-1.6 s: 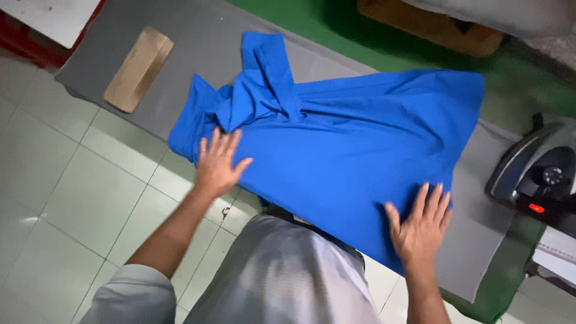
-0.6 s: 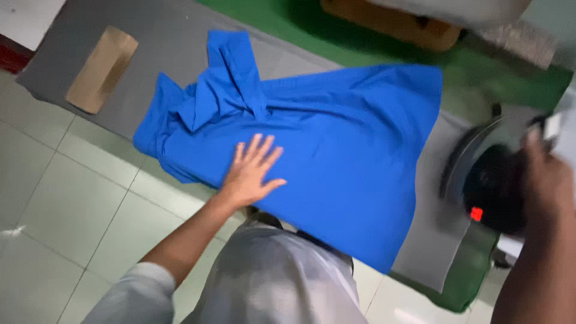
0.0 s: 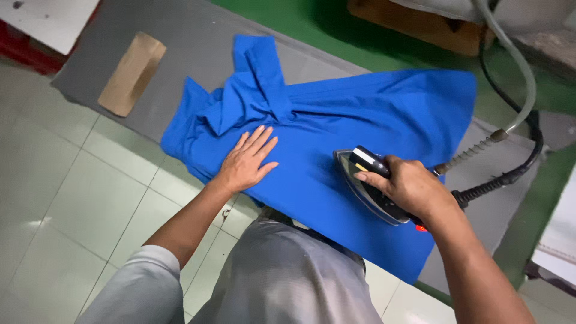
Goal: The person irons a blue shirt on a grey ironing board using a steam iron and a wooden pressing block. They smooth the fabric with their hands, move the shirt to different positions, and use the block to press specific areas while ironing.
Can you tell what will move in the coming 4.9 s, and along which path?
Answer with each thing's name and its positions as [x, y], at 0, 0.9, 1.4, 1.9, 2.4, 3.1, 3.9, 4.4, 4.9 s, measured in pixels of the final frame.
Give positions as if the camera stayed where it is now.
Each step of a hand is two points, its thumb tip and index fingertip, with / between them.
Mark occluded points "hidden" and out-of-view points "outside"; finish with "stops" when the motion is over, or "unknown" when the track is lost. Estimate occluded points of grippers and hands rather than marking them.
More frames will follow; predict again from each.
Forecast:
black steam iron: [383, 187] [245, 153] [327, 181] [417, 221] [450, 240] [462, 208] [433, 166] [427, 163] [441, 191]
left hand: [277, 163]/[276, 138] [202, 139]/[209, 126] [287, 164]/[284, 136] [351, 166]/[361, 150] [428, 157]/[452, 150] [407, 150]/[423, 141] [365, 173]/[361, 134] [404, 282]/[428, 255] [381, 218]/[390, 199]
right hand: [361, 175]/[385, 180] [206, 143]/[236, 142] [295, 161]/[321, 166] [413, 188]/[427, 211] [457, 209]/[463, 233] [471, 176]/[475, 200] [412, 144]/[434, 152] [406, 133]/[427, 147] [444, 153]/[455, 176]

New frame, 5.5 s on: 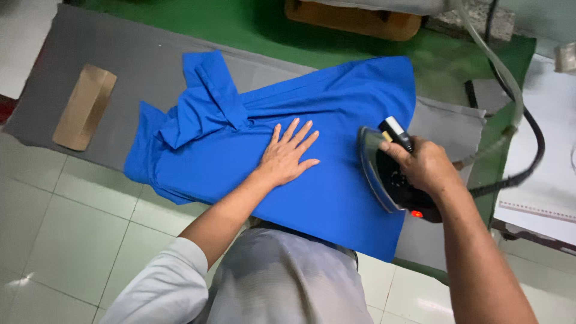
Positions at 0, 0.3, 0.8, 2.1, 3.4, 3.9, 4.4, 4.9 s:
black steam iron: [396, 173] [364, 159] [339, 130] [378, 154] [270, 183] [355, 188] [354, 177] [386, 178]
wooden pressing block: [85, 107] [85, 107] [85, 107] [85, 107] [74, 102] [105, 123] [299, 156] [392, 142]
left hand: [317, 163]/[317, 133] [312, 161]/[307, 129] [298, 180]/[288, 149] [297, 179]/[286, 149] [113, 112]/[79, 87] [132, 132]/[108, 111] [285, 176]/[293, 157] [379, 81]/[376, 64]
right hand: [386, 141]/[404, 156] [343, 149]/[365, 150] [317, 131]/[331, 118] [375, 153]/[379, 145] [239, 180]/[259, 173] [346, 161]/[360, 175] [357, 147]/[367, 164] [394, 145]/[396, 165]

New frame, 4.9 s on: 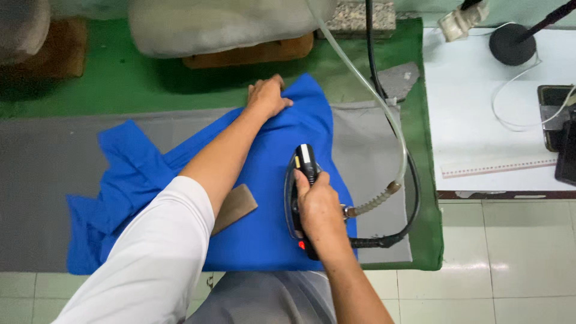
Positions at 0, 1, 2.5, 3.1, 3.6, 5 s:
black steam iron: [306, 202] [326, 160] [256, 230] [208, 262] [281, 197] [413, 196]
wooden pressing block: [227, 209] [227, 209] [153, 242] [130, 251] [172, 241] [341, 156]
left hand: [290, 101]/[282, 86] [300, 133]/[308, 112] [210, 231]/[195, 209] [181, 237]/[157, 219] [220, 233]/[205, 210] [349, 144]/[331, 122]
right hand: [299, 171]/[314, 185] [328, 128]/[344, 144] [278, 183]/[298, 192] [195, 238]/[226, 236] [300, 150]/[322, 161] [389, 163]/[389, 179]

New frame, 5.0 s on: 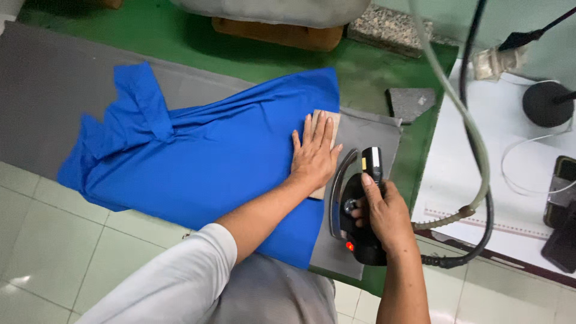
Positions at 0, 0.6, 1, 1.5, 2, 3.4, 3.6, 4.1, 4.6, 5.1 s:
blue shirt: [225, 160] [225, 160] [225, 160] [223, 161] [230, 161] [169, 197] [180, 171] [181, 158] [181, 144] [180, 151]
black steam iron: [360, 207] [378, 149] [323, 151] [233, 149] stops
wooden pressing block: [320, 153] [317, 157] [269, 183] [124, 177] [35, 100] stops
left hand: [339, 147]/[329, 120] [341, 158]/[331, 126] [289, 192]/[285, 157] [138, 188]/[131, 163] [63, 104]/[65, 78] outside/[1, 140] [72, 127]/[56, 107] [143, 122]/[135, 102] [111, 141]/[74, 117] [106, 96]/[102, 85]
right hand: [363, 174]/[361, 191] [421, 108]/[412, 133] [396, 118]/[408, 128] [308, 200]/[324, 196] [296, 237]/[316, 242] [359, 146]/[364, 141] [332, 130]/[343, 133] [259, 160]/[272, 138] [174, 169]/[170, 153] [154, 155]/[144, 132]

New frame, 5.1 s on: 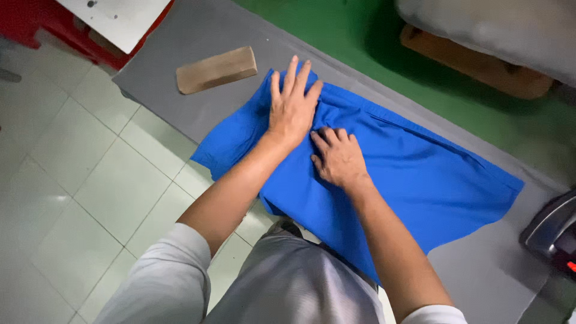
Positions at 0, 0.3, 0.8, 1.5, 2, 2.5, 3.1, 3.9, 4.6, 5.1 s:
blue shirt: [351, 167] [341, 168] stops
black steam iron: [553, 234] [553, 234] [553, 234] [553, 234] [553, 234] outside [417, 261] [336, 166] [373, 189] [340, 202]
left hand: [312, 96]/[317, 86] [306, 157]/[306, 141] [309, 168]/[303, 146] [341, 177]/[352, 141] [293, 180]/[299, 162] [355, 235]/[361, 209] [313, 161]/[326, 146] [290, 133]/[316, 106] [293, 134]/[316, 106] [297, 133]/[321, 109]
right hand: [314, 159]/[312, 134] [327, 128]/[321, 122] [348, 161]/[364, 139] [378, 226]/[431, 214] [369, 236]/[425, 223] outside [410, 231]/[425, 234] [332, 147]/[355, 159] [377, 169]/[400, 182] [348, 188]/[369, 197]

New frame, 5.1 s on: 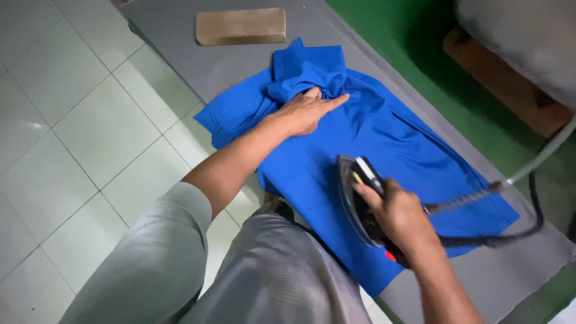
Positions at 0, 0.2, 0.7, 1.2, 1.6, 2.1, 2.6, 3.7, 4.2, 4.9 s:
black steam iron: [371, 205] [349, 174] [333, 160] [345, 215] [366, 202] [370, 175] [364, 154] [442, 216] [417, 209] [351, 198]
left hand: [316, 116]/[347, 97] [317, 118]/[343, 101] [286, 145]/[289, 127] [312, 149]/[321, 133] [324, 149]/[332, 130] [321, 128]/[340, 98] [320, 126]/[332, 86] [336, 136]/[341, 109] [337, 136]/[343, 110] [332, 114]/[338, 107]
right hand: [361, 187]/[378, 200] [334, 150]/[353, 165] [320, 133]/[338, 149] [329, 190]/[347, 201] [354, 178]/[371, 191] [363, 149]/[379, 161] [353, 126]/[370, 142] [443, 181]/[450, 213] [399, 189]/[414, 199] [311, 169]/[327, 175]

